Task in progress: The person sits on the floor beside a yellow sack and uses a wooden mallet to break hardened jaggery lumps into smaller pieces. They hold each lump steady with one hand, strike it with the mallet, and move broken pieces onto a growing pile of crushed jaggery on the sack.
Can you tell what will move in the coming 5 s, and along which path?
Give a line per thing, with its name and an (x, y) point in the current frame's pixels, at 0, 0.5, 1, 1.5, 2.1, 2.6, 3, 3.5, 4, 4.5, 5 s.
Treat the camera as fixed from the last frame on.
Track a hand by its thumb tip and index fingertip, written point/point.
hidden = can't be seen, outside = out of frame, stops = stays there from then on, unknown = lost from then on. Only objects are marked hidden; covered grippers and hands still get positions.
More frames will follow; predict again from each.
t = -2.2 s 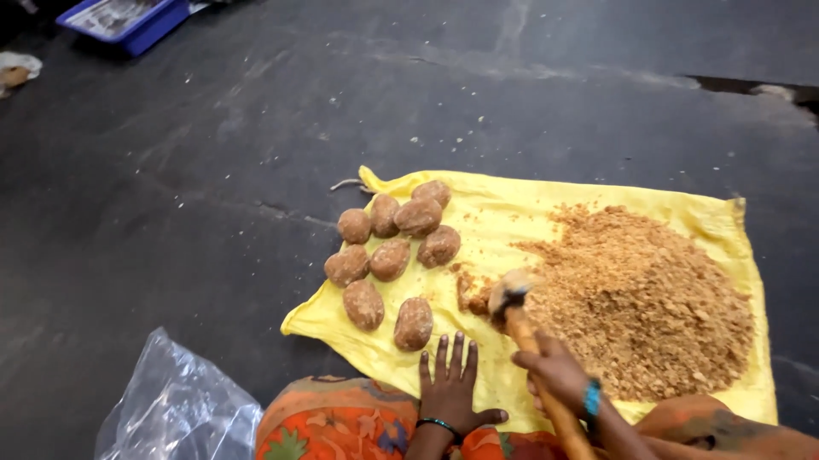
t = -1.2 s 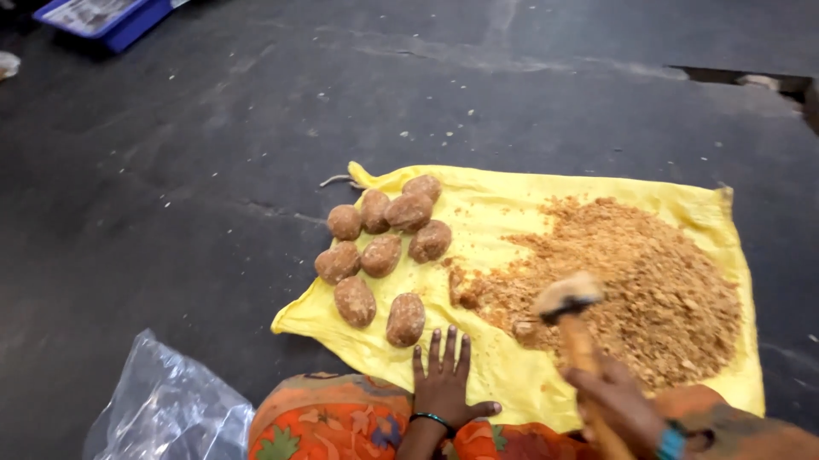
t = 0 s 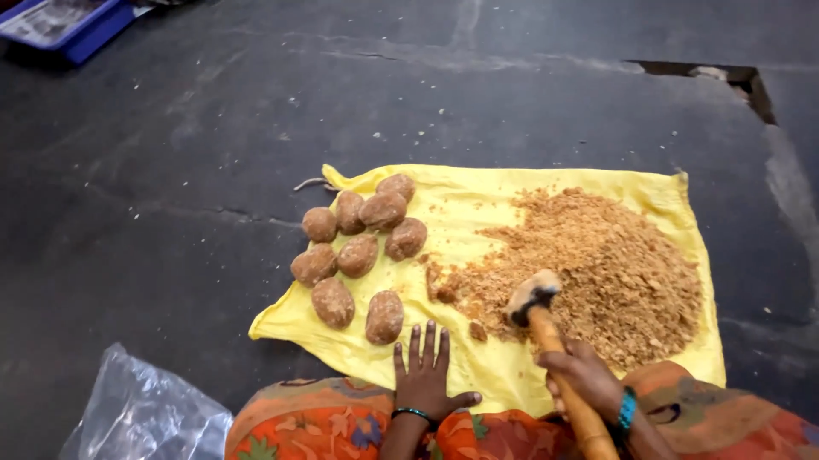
wooden-handled mallet: (550, 342) (547, 335) (533, 333) (519, 345) (544, 330) (546, 336) (518, 340) (517, 339) (514, 332) (505, 338) (491, 351)
left hand: (483, 401)/(442, 329) (485, 401)/(442, 330) (483, 402)/(441, 330) (486, 402)/(445, 331) (475, 379)/(447, 330) (469, 373)/(448, 330) (478, 380)/(446, 329) stops
right hand: (542, 360)/(548, 360) (537, 354)/(544, 352) (523, 350)/(526, 343) (510, 369)/(515, 356) (527, 349)/(532, 343) (530, 353)/(536, 346) (510, 364)/(516, 359) (517, 371)/(521, 363) (510, 358)/(512, 350) (500, 361)/(508, 359) (490, 379)/(497, 367)

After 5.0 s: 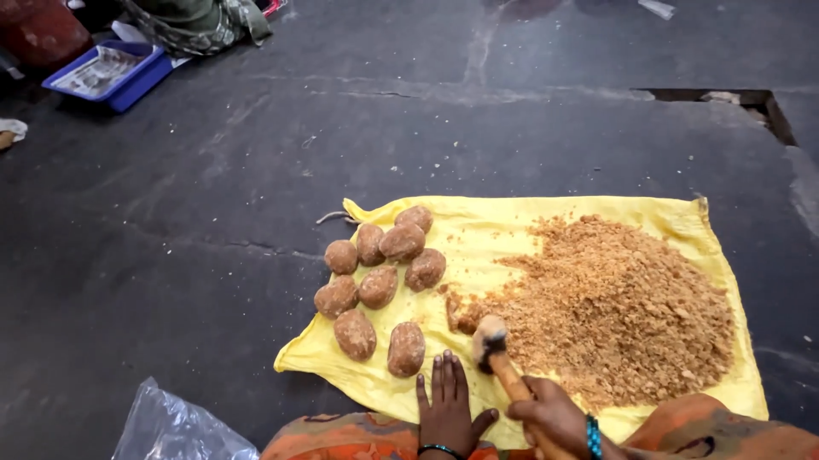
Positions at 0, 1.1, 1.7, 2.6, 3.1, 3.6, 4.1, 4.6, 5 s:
wooden-handled mallet: (509, 378) (544, 358) (553, 344) (517, 360) (523, 362) (524, 351) (551, 349) (539, 363) (536, 356)
right hand: (509, 407)/(516, 395) (534, 387)/(541, 376) (538, 367)/(543, 363) (513, 380)/(517, 371) (517, 389)/(520, 377) (518, 373)/(522, 362) (543, 370)/(549, 367) (529, 386)/(537, 375) (527, 387)/(537, 373)

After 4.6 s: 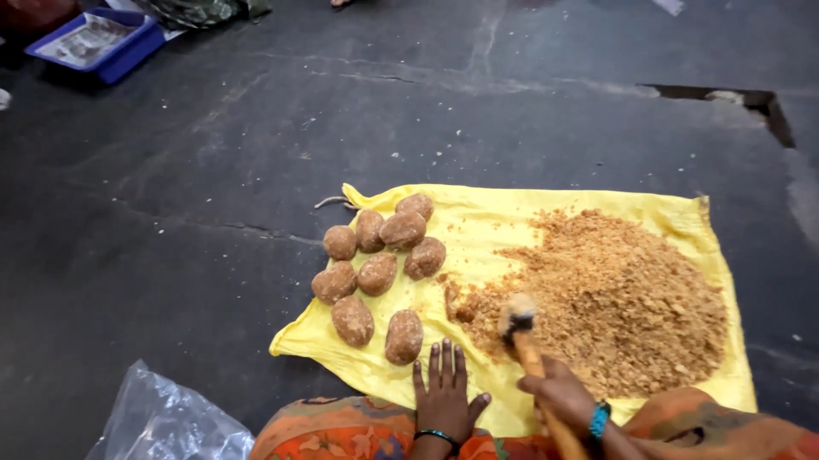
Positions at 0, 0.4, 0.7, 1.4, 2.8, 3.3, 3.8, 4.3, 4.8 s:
wooden-handled mallet: (531, 358) (528, 351) (535, 343) (557, 360) (498, 332) (507, 317) (510, 338) (547, 358) (556, 341)
left hand: (489, 395)/(455, 346) (494, 394)/(453, 341) (498, 397)/(449, 339) (434, 366)/(447, 351) (470, 354)/(444, 325) (470, 354)/(449, 327) (470, 353)/(442, 316) (463, 299)/(447, 284) (446, 323)/(455, 298)
right hand: (521, 381)/(529, 370) (519, 382)/(528, 368) (525, 373)/(536, 367) (545, 365)/(546, 373) (486, 333)/(505, 306) (489, 315)/(507, 301) (498, 338)/(510, 313) (532, 363)/(541, 353) (538, 346)/(544, 340)

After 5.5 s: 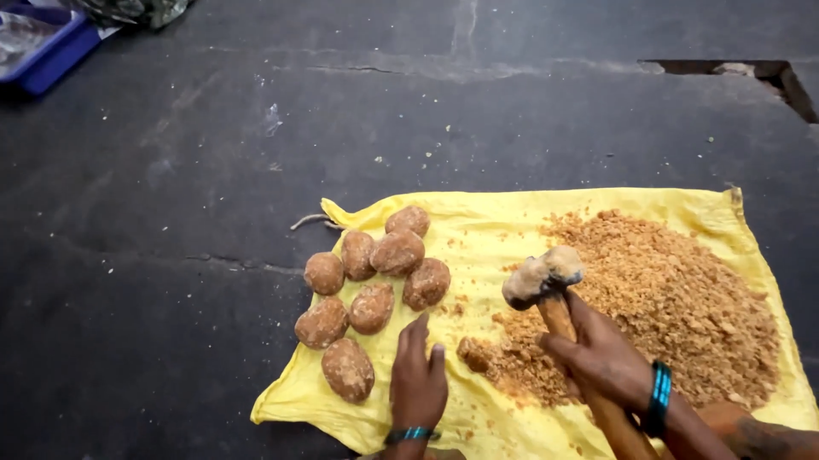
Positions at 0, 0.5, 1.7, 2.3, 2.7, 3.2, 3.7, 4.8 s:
wooden-handled mallet: (562, 330) (599, 352) (610, 335) (565, 330) (536, 346) (552, 346) (529, 355) (558, 347)
small broken jaggery chunk: hidden hidden (506, 332) (464, 351) stops
left hand: (437, 345)/(428, 317) (503, 327)/(510, 306) (498, 341)/(495, 328) (432, 383)/(424, 357) (438, 360)/(425, 335) (444, 366)/(430, 347) stops
right hand: (537, 341)/(542, 304) (578, 370)/(587, 340) (584, 336)/(589, 321) (545, 343)/(551, 313) (525, 350)/(528, 332) (538, 347)/(542, 337) (511, 357)/(523, 344) (532, 347)/(541, 333)

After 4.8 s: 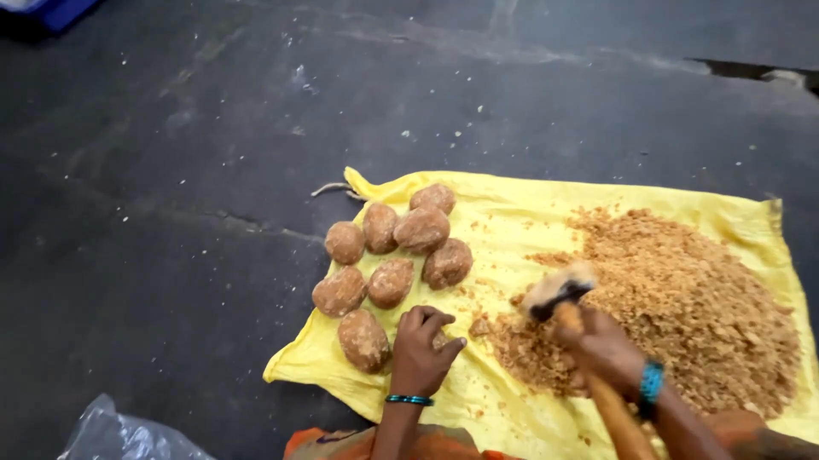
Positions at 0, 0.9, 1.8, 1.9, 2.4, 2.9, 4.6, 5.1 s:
wooden-handled mallet: (576, 332) (558, 348) (552, 354) (573, 351) (555, 339) (574, 348) hidden hidden
left hand: (462, 341)/(450, 322) (462, 340)/(452, 322) (464, 339)/(453, 322) (464, 340)/(453, 323) (462, 337)/(451, 321) (463, 336)/(452, 322) (592, 303)/(530, 291) (642, 255)/(608, 226)
right hand: (551, 330)/(558, 318) (541, 355)/(552, 329) (543, 356)/(552, 326) (549, 350)/(554, 338) (530, 337)/(537, 325) (553, 344)/(562, 334) unknown

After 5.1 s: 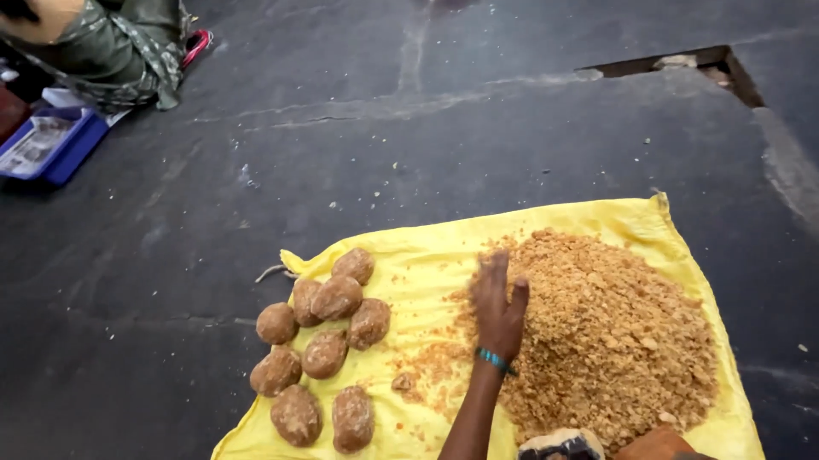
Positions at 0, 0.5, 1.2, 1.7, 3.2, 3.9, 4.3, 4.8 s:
wooden-handled mallet: hidden hidden (475, 389) (489, 395) (477, 399) (490, 397) (510, 388) (528, 385)
small broken jaggery chunk: (403, 382) (449, 381) hidden hidden hidden hidden hidden hidden
left hand: (519, 284)/(496, 258) (443, 392)/(436, 364) (370, 430)/(340, 392) (441, 459)/(438, 430) (364, 416)/(332, 389) (369, 417)/(335, 386) (370, 420)/(330, 389) (381, 418)/(337, 390)

